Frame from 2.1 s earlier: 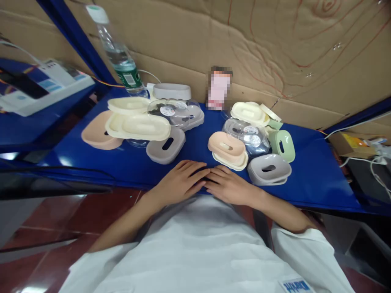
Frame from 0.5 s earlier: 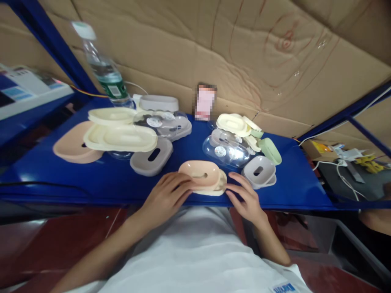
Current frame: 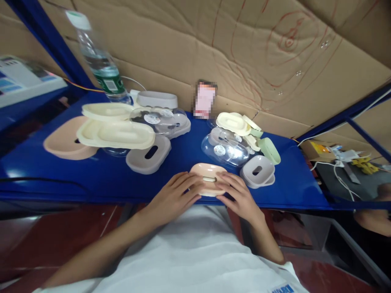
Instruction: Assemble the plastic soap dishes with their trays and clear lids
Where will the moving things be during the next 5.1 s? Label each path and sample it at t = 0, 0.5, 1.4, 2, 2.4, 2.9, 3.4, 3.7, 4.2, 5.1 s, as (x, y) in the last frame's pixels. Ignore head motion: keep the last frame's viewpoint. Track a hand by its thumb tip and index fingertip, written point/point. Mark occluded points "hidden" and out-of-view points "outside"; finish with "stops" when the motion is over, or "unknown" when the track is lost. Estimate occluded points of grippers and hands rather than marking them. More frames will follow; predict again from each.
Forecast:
small peach soap dish: (208, 177) (203, 178) (192, 180) (192, 182) (281, 167) (287, 177) stops
clear lid with sticker: (220, 151) (219, 152) (193, 175) (191, 178) (290, 170) (293, 177) (287, 176) stops
small gray soap dish: (257, 170) (257, 170) (257, 170) (257, 170) (257, 170) (257, 170) (250, 167) (202, 182) (197, 177) (184, 177)
small cream drip tray: (233, 124) (233, 124) (233, 124) (233, 124) (233, 124) (233, 124) (233, 124) (233, 124) (231, 122) (189, 192)
left hand: (197, 195)/(204, 188) (193, 194)/(200, 191) (187, 192)/(185, 167) (187, 192)/(189, 170) (187, 195)/(190, 171) (188, 195)/(194, 182) (189, 197)/(195, 177) (193, 208)/(202, 187) (184, 196)/(195, 186) (168, 199)/(179, 186)
right hand: (219, 198)/(215, 186) (222, 184)/(218, 170) (197, 193)/(191, 174) (197, 199)/(188, 173) (272, 179)/(299, 160) (289, 179)/(295, 166) (253, 186)/(246, 176) (206, 204)/(193, 200) (240, 133)/(239, 129) (206, 200)/(202, 183)

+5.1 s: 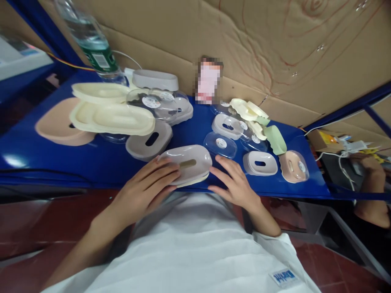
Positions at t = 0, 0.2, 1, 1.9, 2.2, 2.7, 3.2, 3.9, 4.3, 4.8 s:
small gray soap dish: (188, 164) (185, 168) (185, 168) (197, 167) (196, 168) (198, 168) (326, 155) (312, 165) stops
small cream drip tray: (192, 179) (187, 182) (186, 169) hidden hidden hidden hidden hidden hidden hidden
clear lid with sticker: (221, 145) (221, 145) (219, 146) (198, 163) (196, 164) (198, 165) (330, 153) (315, 163) stops
small gray soap dish: (260, 164) (260, 164) (260, 164) (260, 164) (260, 164) (260, 164) (260, 164) (260, 164) (226, 155) (221, 154)
left hand: (171, 186)/(182, 173) (170, 188)/(182, 177) (173, 183)/(180, 175) (187, 181)/(191, 160) (187, 181)/(190, 163) (186, 184)/(190, 163) (183, 180)/(191, 168) (185, 181)/(191, 171) (185, 183)/(191, 173) (192, 190)/(200, 171)
right hand: (210, 187)/(206, 170) (204, 184)/(197, 170) (217, 166)/(217, 148) (211, 181)/(203, 167) (208, 182)/(200, 169) (208, 184)/(205, 162) (312, 165)/(341, 156) (285, 173)/(284, 164) (232, 152)/(224, 141) (248, 122)/(247, 117)

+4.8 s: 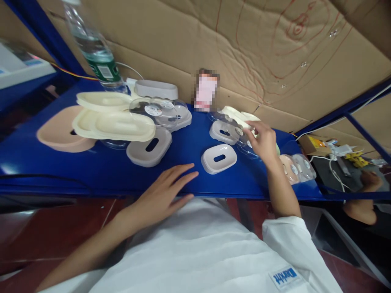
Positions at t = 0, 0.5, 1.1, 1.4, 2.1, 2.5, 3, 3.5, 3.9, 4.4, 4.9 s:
small gray soap dish: (219, 159) (210, 158) (201, 168) (199, 172) (199, 168) (199, 169) (198, 170) (197, 171) (196, 168) (285, 136) hidden
small cream drip tray: (236, 116) (247, 162) (203, 183) (200, 174) (200, 169) (199, 170) hidden hidden hidden hidden hidden
clear lid with sticker: (242, 136) (242, 136) (242, 136) (242, 136) (244, 133) (231, 134) (200, 165) (198, 166) (197, 164) (289, 132) hidden
left hand: (191, 195)/(199, 176) (204, 173)/(206, 165) (184, 186)/(191, 179) (185, 189)/(189, 183) (182, 183)/(188, 176) (185, 183)/(186, 171) (186, 183)/(182, 155) (186, 184)/(186, 163) (186, 182)/(185, 162) (185, 182)/(187, 162) (185, 183)/(189, 169)
right hand: (243, 129)/(243, 124) (256, 179)/(254, 172) (222, 185)/(222, 166) (216, 184)/(208, 170) (231, 142)/(239, 125) (230, 142)/(235, 130) (206, 182)/(200, 164) (204, 185)/(195, 168) (206, 183)/(195, 165) (282, 144)/(289, 129) unknown

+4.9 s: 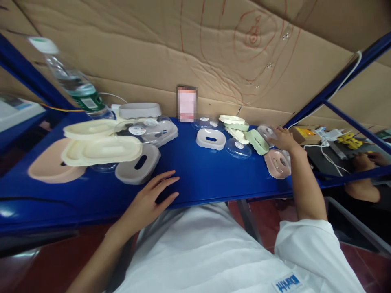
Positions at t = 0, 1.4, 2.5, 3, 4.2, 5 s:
small gray soap dish: (211, 139) (176, 159) (186, 162) (186, 165) (185, 170) (241, 125)
small cream drip tray: (232, 120) (204, 161) (186, 164) (185, 166) hidden hidden
clear lid with sticker: (202, 124) (202, 124) (202, 124) (201, 144) (183, 166) (243, 121)
left hand: (177, 195)/(179, 180) (168, 181)/(168, 173) (182, 179)/(186, 174) (180, 183)/(185, 176) (179, 180)/(177, 167) (179, 180)/(174, 160)

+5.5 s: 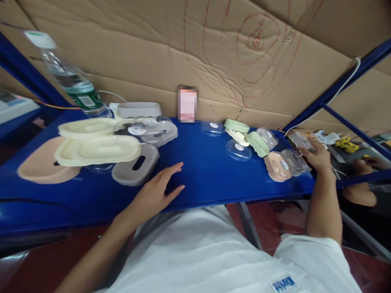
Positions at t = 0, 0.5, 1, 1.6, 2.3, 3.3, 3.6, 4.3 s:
small gray soap dish: (301, 142) (290, 141) (278, 141) stops
clear lid with sticker: (303, 138) (292, 138) (280, 138) stops
green soap dish: (258, 144) (258, 144) (258, 144) (258, 144) (251, 141) (198, 152) (195, 154) (192, 166)
small cream drip tray: (239, 138) (239, 138) (233, 138) (206, 154) (207, 154) (207, 154) (191, 164) (193, 168)
clear lid with sticker: (238, 150) (238, 150) (214, 150) (191, 178) (181, 171) (171, 168) (169, 167) (179, 167)
left hand: (181, 186)/(181, 163) (183, 187)/(186, 177) (182, 189)/(188, 179) (183, 193)/(189, 176) (179, 184)/(178, 174) (169, 181)/(164, 171) (165, 180)/(160, 171) (178, 180)/(173, 171)

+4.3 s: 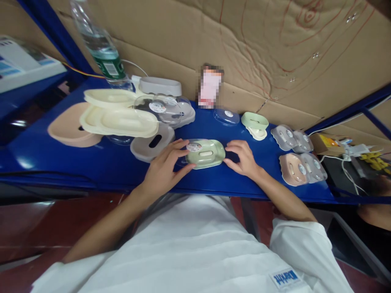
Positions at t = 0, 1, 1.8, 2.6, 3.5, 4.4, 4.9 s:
green soap dish: (208, 153) (207, 152) (209, 151) (247, 138) (315, 148) (313, 151) (313, 151)
clear lid with sticker: (197, 152) (207, 148) (210, 147) (250, 134) (319, 145) (317, 148) (317, 148)
green soap dish: (255, 121) (255, 121) (255, 121) (255, 121) (255, 121) (254, 121) (215, 157)
left hand: (193, 164)/(190, 155) (194, 167)/(202, 155) (194, 170)/(202, 154) (195, 172)/(200, 161) (195, 173)/(201, 165) (196, 175)/(202, 165) (197, 176)/(201, 163)
right hand: (222, 161)/(219, 151) (220, 162)/(218, 139) (221, 164)/(220, 141) (250, 152)/(256, 132) (308, 156)/(325, 147) (245, 125)/(247, 119) (220, 155)/(216, 147)

